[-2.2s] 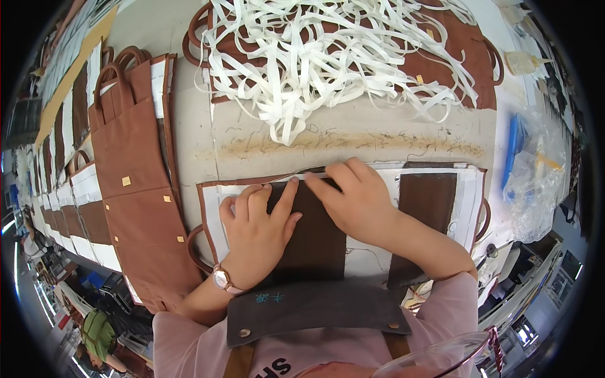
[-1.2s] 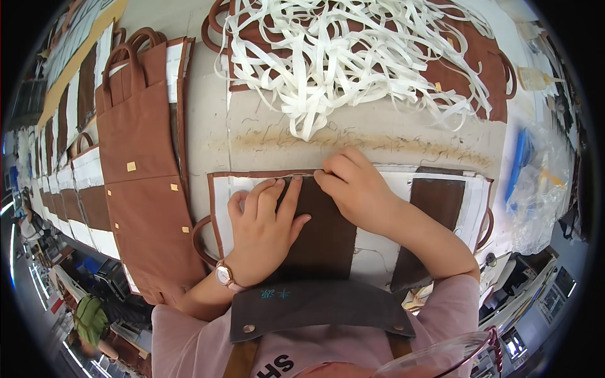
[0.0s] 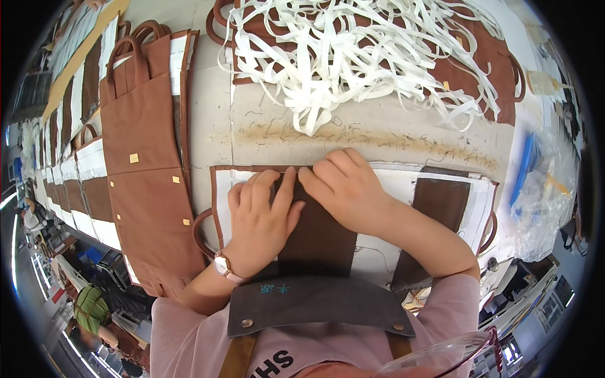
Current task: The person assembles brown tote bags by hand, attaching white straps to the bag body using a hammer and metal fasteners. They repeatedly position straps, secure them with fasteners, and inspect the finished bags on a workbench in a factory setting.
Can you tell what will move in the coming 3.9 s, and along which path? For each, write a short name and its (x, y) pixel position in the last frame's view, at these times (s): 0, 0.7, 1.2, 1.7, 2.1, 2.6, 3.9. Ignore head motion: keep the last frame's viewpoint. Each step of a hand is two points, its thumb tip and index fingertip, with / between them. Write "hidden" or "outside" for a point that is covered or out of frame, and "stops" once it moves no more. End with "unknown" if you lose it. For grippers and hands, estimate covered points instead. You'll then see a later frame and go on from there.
left hand: (293, 206)/(288, 170) (323, 218)/(331, 179) (321, 212)/(322, 174) (307, 213)/(309, 172) (336, 220)/(348, 182) unknown
right hand: (317, 194)/(309, 177) (349, 180)/(344, 170) (350, 193)/(343, 180) (340, 193)/(334, 178) (364, 182)/(361, 170) (367, 198)/(359, 183) (359, 194)/(339, 177)

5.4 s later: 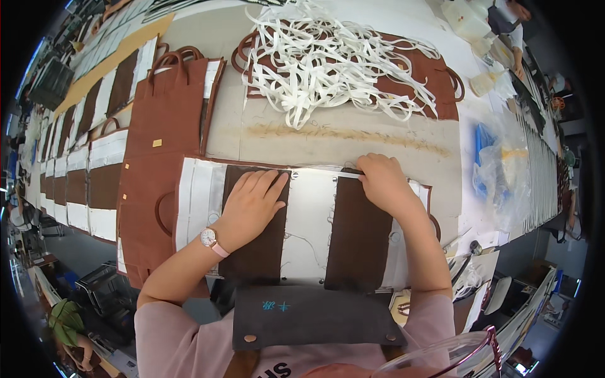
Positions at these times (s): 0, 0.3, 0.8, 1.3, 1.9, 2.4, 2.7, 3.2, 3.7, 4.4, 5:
left hand: (279, 206)/(286, 176) (286, 208)/(294, 177) (285, 203)/(289, 173) (284, 198)/(295, 174) (301, 210)/(316, 177) (287, 194)/(297, 170) (294, 186)/(300, 167) (306, 194)/(321, 178) (320, 204)/(338, 183) stops
right hand: (362, 177)/(362, 172) (312, 175)/(308, 168) (316, 186)/(307, 177) (309, 186)/(297, 175) (337, 191)/(333, 183) (323, 190)/(312, 179) (316, 185)/(312, 177) (342, 180)/(343, 170) (351, 181)/(347, 173) (349, 185)/(346, 175) (349, 195)/(345, 184)

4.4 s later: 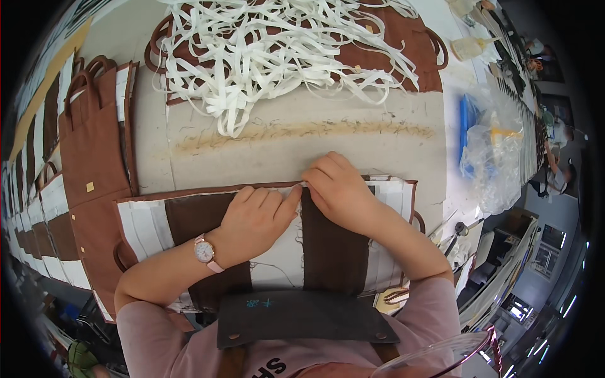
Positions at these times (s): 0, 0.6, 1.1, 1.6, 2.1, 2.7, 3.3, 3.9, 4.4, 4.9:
left hand: (284, 213)/(299, 189) (285, 214)/(296, 191) (278, 210)/(289, 187) (284, 215)/(300, 199) (285, 215)/(306, 191) (285, 211)/(300, 182) (288, 209)/(302, 182) (290, 207)/(307, 188) (301, 215)/(318, 189) (301, 214)/(316, 189)
right hand: (313, 187)/(307, 179) (314, 201)/(307, 189) (316, 211)/(308, 196) (317, 208)/(306, 191) (327, 192)/(319, 174) (320, 209)/(314, 199) (322, 212)/(313, 196) (339, 191)/(337, 175) (336, 190)/(332, 176) (338, 202)/(335, 189)

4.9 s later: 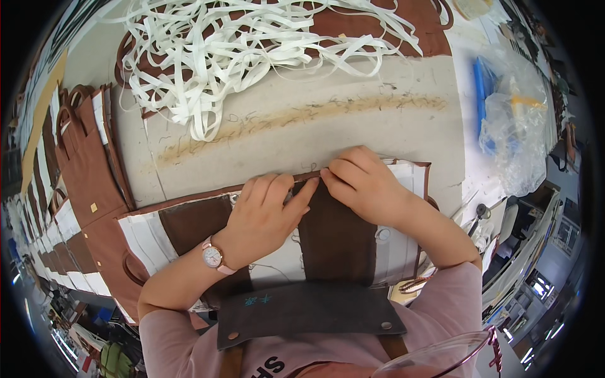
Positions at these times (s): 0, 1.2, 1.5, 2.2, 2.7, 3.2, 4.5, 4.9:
brown tote bag panel with white and dark brown striped backing: (280, 251) (277, 258) (281, 259) (280, 259) (284, 261) (267, 231) (274, 237) (273, 238)
left hand: (300, 208)/(311, 181) (308, 213)/(328, 184) (319, 212)/(340, 178) (319, 208)/(333, 178) (304, 208)/(319, 182) (345, 223)/(358, 180) (332, 203)/(346, 171) (317, 214)/(331, 178)
right hand: (339, 193)/(332, 179) (365, 176)/(356, 164) (363, 175)/(356, 165) (363, 194)/(360, 182) (357, 189)/(346, 175) (382, 177)/(376, 164) (373, 186)/(372, 176) (370, 192)/(368, 183)

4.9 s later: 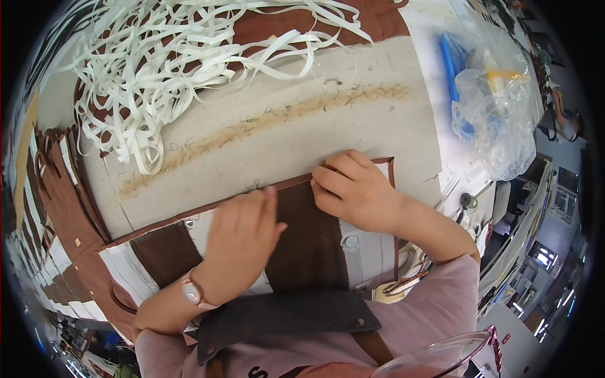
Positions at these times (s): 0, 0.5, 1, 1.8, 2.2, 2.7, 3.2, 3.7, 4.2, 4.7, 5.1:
brown tote bag panel with white and dark brown striped backing: (232, 259) (233, 252) (234, 252) (237, 247) (237, 246) (238, 246) (238, 245) (239, 244) stops
left hand: (276, 229)/(282, 192) (319, 227)/(330, 183) (316, 220)/(325, 183) (340, 224)/(353, 176) (342, 218)/(357, 172) (340, 218)/(357, 173) (341, 217)/(357, 173) (339, 217)/(348, 175) (339, 213)/(342, 167) (337, 214)/(344, 168) (340, 210)/(341, 165)
right hand: (329, 200)/(325, 192) (353, 183)/(346, 171) (354, 188)/(350, 175) (378, 171)/(372, 154) (372, 180)/(367, 163) (380, 181)/(376, 160) (378, 193)/(374, 168) (366, 180)/(365, 155) (363, 189)/(355, 172) (370, 195)/(366, 170) (374, 198)/(371, 175)

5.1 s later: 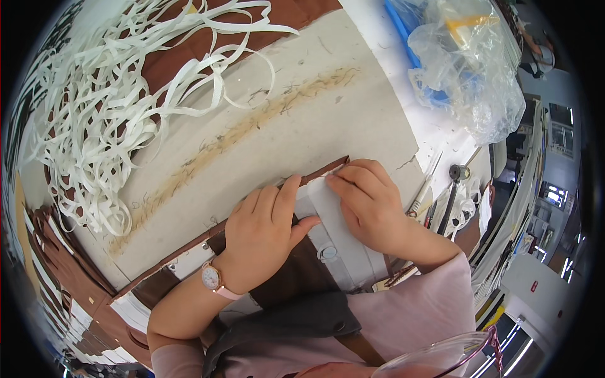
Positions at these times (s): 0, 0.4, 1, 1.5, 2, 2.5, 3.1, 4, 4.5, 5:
brown tote bag panel with white and dark brown striped backing: (214, 276) (217, 274) (217, 275) (213, 274) (213, 275) (221, 278) (229, 282) (234, 275) (238, 267) (240, 264)
small metal hammer with dark handle: (453, 192) (453, 192) (453, 192) (453, 192) (453, 192) (453, 192) (456, 175) (346, 197) (250, 243) (226, 240)
left hand: (311, 221)/(296, 177) (310, 221)/(296, 177) (305, 222)/(299, 181) (306, 222)/(300, 190) (305, 224)/(303, 192) (294, 255)/(299, 221) (287, 278)/(285, 246) (294, 289)/(293, 259) (296, 286)/(297, 260) (298, 285)/(297, 258)
right hand: (345, 200)/(333, 178) (331, 208)/(324, 183) (330, 211)/(322, 185) (330, 210)/(316, 182) (326, 206)/(313, 183) (344, 193)/(340, 177) (449, 186)/(452, 184) (360, 190)/(380, 194) (265, 238)/(294, 226) (250, 246)/(285, 236)

